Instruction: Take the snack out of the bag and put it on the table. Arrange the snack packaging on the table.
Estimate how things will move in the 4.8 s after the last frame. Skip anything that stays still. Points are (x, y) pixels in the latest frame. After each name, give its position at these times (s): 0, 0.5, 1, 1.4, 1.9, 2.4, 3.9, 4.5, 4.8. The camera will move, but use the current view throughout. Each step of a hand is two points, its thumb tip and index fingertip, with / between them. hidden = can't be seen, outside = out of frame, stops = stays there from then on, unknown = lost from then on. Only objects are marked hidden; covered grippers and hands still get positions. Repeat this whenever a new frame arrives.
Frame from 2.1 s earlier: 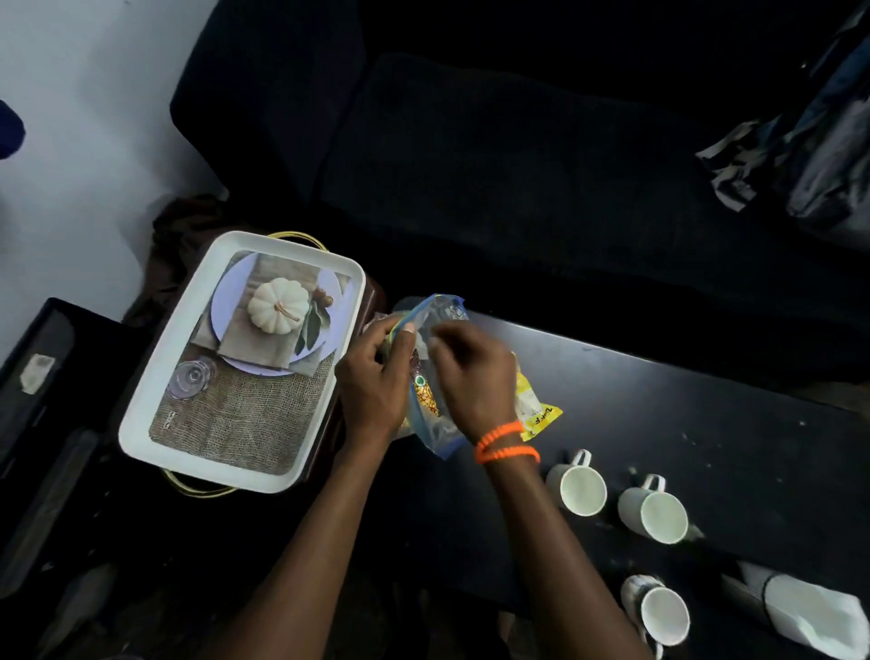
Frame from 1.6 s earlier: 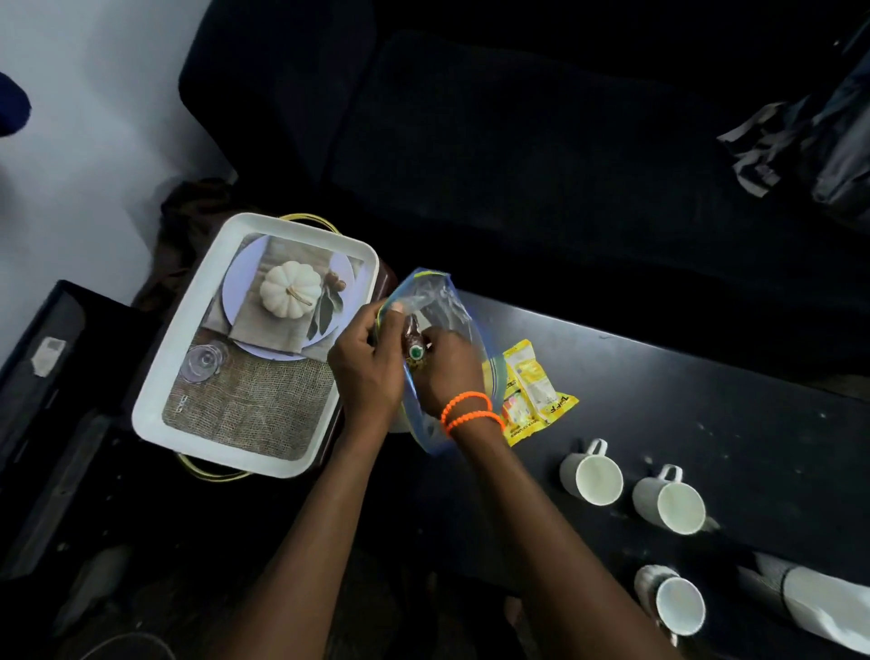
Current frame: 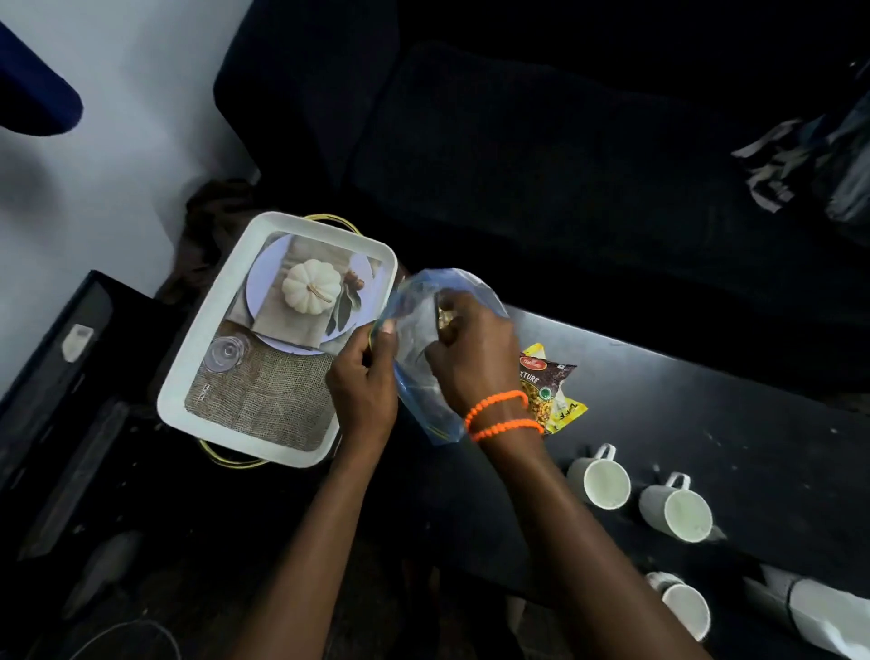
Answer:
clear zip bag with blue seal: (438, 354) (407, 336) (507, 373) (659, 390) (860, 488) outside hidden hidden hidden
brown Mixture snack packet: (541, 389) (541, 389) (541, 389) (541, 389) (541, 389) (541, 389) (541, 389) (530, 392) (583, 380)
green and white snack packet: (446, 318) (518, 356) (492, 356) (473, 356) stops
left hand: (386, 323)/(391, 355) (340, 306)/(361, 307) unknown
right hand: (441, 341)/(437, 308) (532, 364)/(545, 353) (490, 389)/(491, 340) (655, 399)/(664, 387) outside outside (792, 437)/(800, 414) (530, 389)/(543, 385) (588, 390)/(589, 384)

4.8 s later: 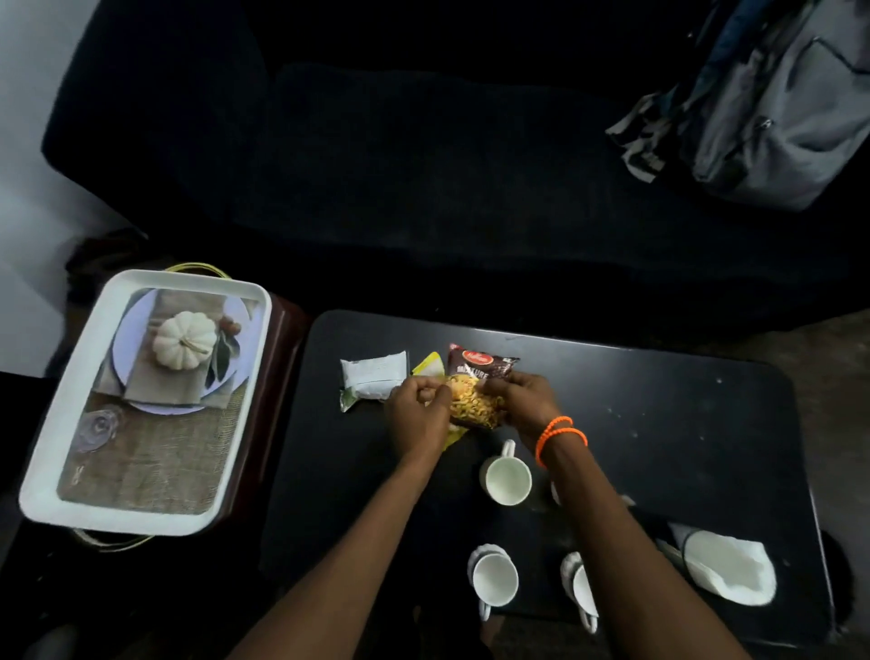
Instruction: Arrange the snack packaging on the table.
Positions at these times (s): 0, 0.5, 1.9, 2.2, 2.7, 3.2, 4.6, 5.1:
brown Mixture snack packet: (477, 385) (524, 380) hidden (523, 383) stops
yellow soya chunks packet: (435, 388) (435, 388) (517, 372) (622, 361) (604, 391) stops
green and white snack packet: (372, 378) (372, 378) (372, 378) (372, 378) (372, 378) (372, 378) (441, 378) (449, 370)
left hand: (445, 388)/(441, 389) (516, 392)/(515, 355) (473, 366)/(485, 385) (597, 345)/(598, 356) (599, 399)/(595, 365) (589, 404)/(607, 374) (441, 386)/(424, 362) (434, 381)/(432, 345)
right hand: (479, 396)/(479, 389) (537, 384)/(558, 358) (517, 381)/(527, 361) (616, 380)/(634, 357) (616, 412)/(622, 384) (630, 420)/(613, 387) (458, 402)/(450, 375) (453, 392)/(452, 363)

